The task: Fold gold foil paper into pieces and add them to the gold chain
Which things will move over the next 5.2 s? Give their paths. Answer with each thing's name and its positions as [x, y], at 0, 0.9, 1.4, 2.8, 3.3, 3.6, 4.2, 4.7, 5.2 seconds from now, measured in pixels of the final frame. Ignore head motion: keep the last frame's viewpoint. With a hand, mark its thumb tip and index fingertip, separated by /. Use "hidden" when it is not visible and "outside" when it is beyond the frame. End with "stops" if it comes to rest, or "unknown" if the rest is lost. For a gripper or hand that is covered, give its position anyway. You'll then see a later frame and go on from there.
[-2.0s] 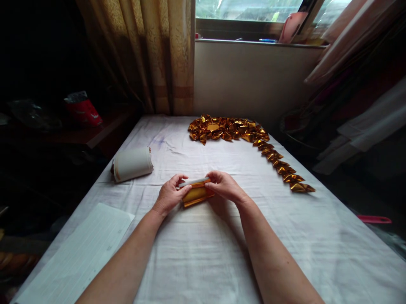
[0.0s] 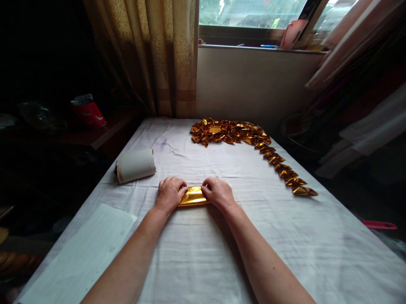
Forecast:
left hand: [185, 188]/[186, 189] [189, 201]/[186, 193] [190, 205]/[187, 194] [181, 206]/[183, 190] [182, 206]/[182, 187] [178, 206]/[180, 186] [176, 206]/[179, 195] [186, 208]/[183, 208] [182, 205]/[182, 206]
right hand: [204, 187]/[203, 189] [197, 197]/[198, 197] [196, 204]/[199, 200] [206, 203]/[203, 199] [187, 226]/[183, 205] [190, 227]/[186, 205] [193, 223]/[188, 207] [200, 211]/[195, 205] [204, 203]/[202, 205]

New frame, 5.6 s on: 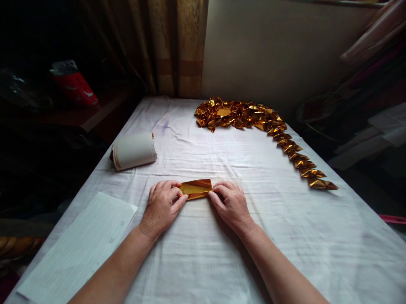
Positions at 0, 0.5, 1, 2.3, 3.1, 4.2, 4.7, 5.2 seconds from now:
left hand: [183, 195]/[181, 200] [183, 195]/[181, 201] [184, 195]/[180, 202] [185, 195]/[187, 196] [200, 211]/[205, 197] [185, 207]/[191, 194] [184, 204]/[190, 192] [194, 199]/[196, 189]
right hand: [211, 191]/[211, 195] [210, 189]/[214, 195] [210, 189]/[214, 195] [199, 192]/[207, 193] [211, 188]/[215, 190] [193, 209]/[186, 193] [209, 206]/[206, 189] [215, 187]/[212, 181]

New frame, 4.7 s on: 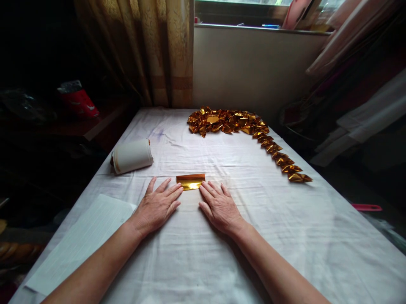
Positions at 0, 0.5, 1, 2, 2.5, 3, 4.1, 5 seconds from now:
gold foil paper sheet with white backing: [191, 182] [192, 182] [191, 182] [186, 175] [185, 171] [190, 186] stops
left hand: [179, 200]/[184, 190] [187, 196]/[189, 187] [188, 196]/[189, 187] [193, 197]/[191, 180] [183, 188]/[183, 186] [175, 188]/[183, 185] [177, 201]/[181, 196] [181, 193]/[175, 198]
right hand: [202, 202]/[199, 187] [206, 185]/[204, 180] [207, 182]/[204, 179] [197, 188]/[197, 189] [193, 192]/[189, 186] [206, 184]/[201, 182] [201, 196]/[199, 198] [202, 188]/[205, 193]

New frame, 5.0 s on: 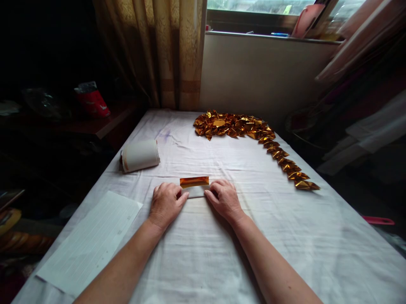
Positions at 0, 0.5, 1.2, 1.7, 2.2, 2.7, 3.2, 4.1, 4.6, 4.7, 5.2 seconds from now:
left hand: [186, 194]/[180, 199] [183, 192]/[180, 192] [196, 208]/[200, 196] [182, 208]/[186, 196] [182, 209]/[189, 196] [182, 209]/[189, 199] [189, 196]/[187, 184] [188, 193]/[188, 191] [186, 185]/[179, 170] [185, 185]/[179, 168] [201, 210]/[202, 192]
right hand: [207, 191]/[210, 195] [208, 191]/[205, 187] [208, 191]/[205, 191] [209, 190]/[205, 188] [202, 212]/[200, 192] [209, 194]/[207, 181] [206, 196]/[207, 180] [208, 194]/[206, 189] [213, 190]/[208, 192] [212, 189]/[208, 194] [213, 187]/[212, 182]

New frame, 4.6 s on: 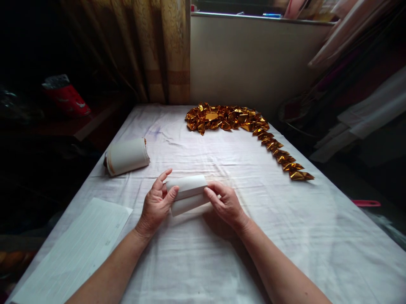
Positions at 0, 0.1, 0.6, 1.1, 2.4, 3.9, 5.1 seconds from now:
left hand: [176, 187]/[169, 170] [176, 187]/[168, 169] [195, 211]/[196, 192] [192, 208]/[194, 191] [183, 193]/[187, 190] [190, 204]/[192, 192] [181, 217]/[184, 197]
right hand: [206, 189]/[201, 192] [205, 188]/[202, 193] [207, 185]/[206, 180] [210, 201]/[200, 195] [200, 188]/[202, 191] [208, 184]/[203, 181] [195, 210]/[195, 189]

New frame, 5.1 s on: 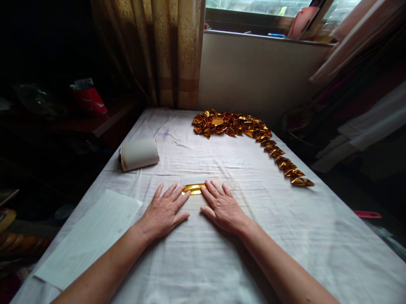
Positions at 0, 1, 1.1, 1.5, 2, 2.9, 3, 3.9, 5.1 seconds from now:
gold foil paper sheet with white backing: [194, 188] [194, 188] [195, 188] [195, 189] [198, 190] [195, 190] [194, 190] [199, 182] [199, 179]
left hand: [188, 213]/[191, 194] [188, 212]/[191, 194] [188, 211]/[190, 194] [186, 214]/[190, 196] [186, 214]/[190, 201] [183, 213]/[188, 205] [182, 212]/[187, 205] [191, 192]/[193, 189] [189, 188]/[187, 190]
right hand: [201, 207]/[201, 188] [203, 211]/[202, 190] [206, 211]/[205, 190] [207, 210]/[205, 190] [215, 199]/[216, 180] [206, 210]/[204, 191] [206, 209]/[204, 190] [209, 190]/[205, 181] [196, 186]/[197, 189]

